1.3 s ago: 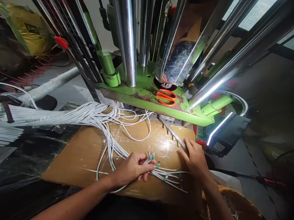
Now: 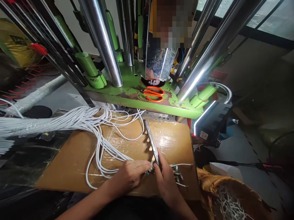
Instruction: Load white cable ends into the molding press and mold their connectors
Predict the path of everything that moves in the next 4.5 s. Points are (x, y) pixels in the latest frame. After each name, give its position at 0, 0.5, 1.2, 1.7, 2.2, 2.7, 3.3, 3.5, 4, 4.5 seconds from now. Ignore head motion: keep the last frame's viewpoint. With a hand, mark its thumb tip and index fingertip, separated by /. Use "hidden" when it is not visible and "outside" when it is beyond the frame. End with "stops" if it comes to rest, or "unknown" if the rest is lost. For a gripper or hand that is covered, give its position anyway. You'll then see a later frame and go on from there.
bunch of white cables: (123, 159) (119, 157) (115, 154) (117, 153) (116, 153) (115, 153) (114, 153) (112, 153) (114, 153) (115, 152)
left hand: (140, 169)/(153, 168) (148, 161)/(150, 158) (148, 156)/(150, 154) (151, 157)/(153, 157) (143, 156)/(152, 156) (145, 157)/(152, 156) (140, 160)/(148, 159) (140, 161)/(149, 160) (141, 159)/(150, 157) (143, 147)/(148, 148)
right hand: (155, 163)/(156, 148) (150, 165)/(154, 148) (150, 164)/(155, 148) (151, 165)/(154, 148) (151, 164)/(154, 148) (151, 164)/(155, 148) (150, 166)/(154, 151) (150, 166)/(154, 150) (151, 167)/(152, 150) (155, 166)/(155, 148)

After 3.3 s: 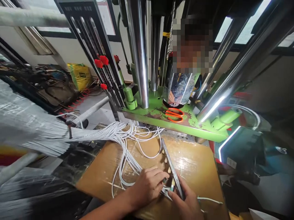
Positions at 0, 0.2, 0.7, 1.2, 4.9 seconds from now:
metal jig bar with pins: (171, 166) (170, 165) (171, 164) (174, 164) (180, 164)
bunch of white cables: (136, 167) (134, 166) (137, 167) (138, 166) (156, 169)
bunch of white cables: (148, 135) (148, 135) (148, 135) (148, 135) (151, 129)
left hand: (159, 180)/(167, 180) (159, 181)/(168, 181) (160, 179)/(169, 179) (162, 166)/(167, 168) (155, 125)/(155, 123)
right hand: (168, 190)/(172, 172) (169, 189)/(172, 172) (170, 190)/(170, 171) (174, 190)/(174, 169) (177, 119)/(179, 119)

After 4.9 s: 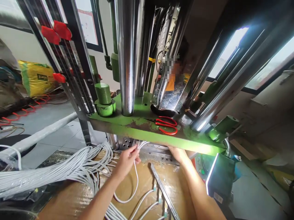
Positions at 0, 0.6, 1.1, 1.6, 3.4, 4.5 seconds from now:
metal jig bar with pins: hidden (163, 175) (165, 172) (175, 177) (170, 172) (170, 172)
bunch of white cables: (138, 208) (138, 208) (138, 208) (138, 208) (138, 171) (137, 171)
bunch of white cables: (134, 152) (136, 172) outside (85, 139) (101, 154) hidden
left hand: (139, 148)/(139, 144) (134, 180)/(130, 187) outside (87, 134)/(92, 135) (145, 138)/(143, 137) (153, 143)/(155, 143)
right hand: (163, 141)/(164, 139) (174, 182)/(175, 196) (177, 191)/(177, 201) (189, 199)/(189, 193) (164, 140)/(165, 137) (162, 145)/(158, 143)

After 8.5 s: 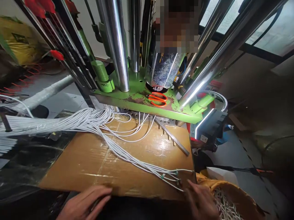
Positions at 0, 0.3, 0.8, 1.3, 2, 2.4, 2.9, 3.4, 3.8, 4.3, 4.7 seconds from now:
metal jig bar with pins: (171, 136) (171, 136) (171, 136) (171, 136) (171, 136) (171, 136) (171, 136) (170, 133) (162, 142) stops
bunch of white cables: (145, 166) (142, 160) (143, 143) (136, 164) (136, 180) (132, 182) (136, 163) (132, 160) (136, 165) stops
right hand: (187, 191)/(188, 181) (167, 163)/(161, 158) (153, 173)/(149, 168) (163, 154)/(160, 158) (158, 155)/(150, 153) (152, 162)/(142, 157) (165, 159)/(162, 148) (180, 148)/(176, 144) (161, 162)/(162, 147) stops

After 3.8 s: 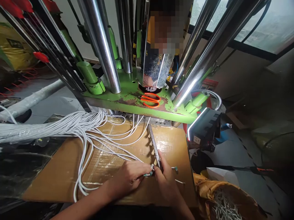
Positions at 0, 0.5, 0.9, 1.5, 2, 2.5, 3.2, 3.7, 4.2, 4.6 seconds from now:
bunch of white cables: (130, 171) (130, 172) (130, 172) (130, 171) (132, 164) (133, 164) (134, 161) (135, 162) (134, 158) (134, 158)
left hand: (144, 175)/(152, 175) (141, 175)/(154, 173) (141, 175)/(155, 172) (145, 171)/(153, 169) (146, 159)/(149, 158) (146, 160)/(153, 160) (145, 149)/(149, 148) (146, 149)/(152, 149) (144, 139)/(147, 138) (148, 143)/(151, 143)
right hand: (156, 167)/(157, 150) (155, 167)/(157, 150) (155, 166)/(157, 150) (154, 169)/(157, 150) stops

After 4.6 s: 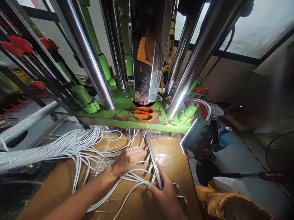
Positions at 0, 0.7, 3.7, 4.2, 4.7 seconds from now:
metal jig bar with pins: hidden hidden (155, 145) (159, 148) (163, 150)
metal jig bar with pins: (153, 161) (154, 161) (158, 167) (158, 167) (157, 162)
bunch of white cables: (131, 139) (131, 139) (140, 154) (57, 139) (81, 136)
bunch of white cables: (131, 175) (132, 175) (137, 177) stops
left hand: (145, 158)/(149, 157) (145, 154)/(150, 153) (136, 165)/(133, 174) (60, 133)/(66, 128) (137, 155)/(139, 142)
right hand: (150, 187)/(156, 163) (153, 186)/(155, 161) (174, 159)/(171, 166) unknown

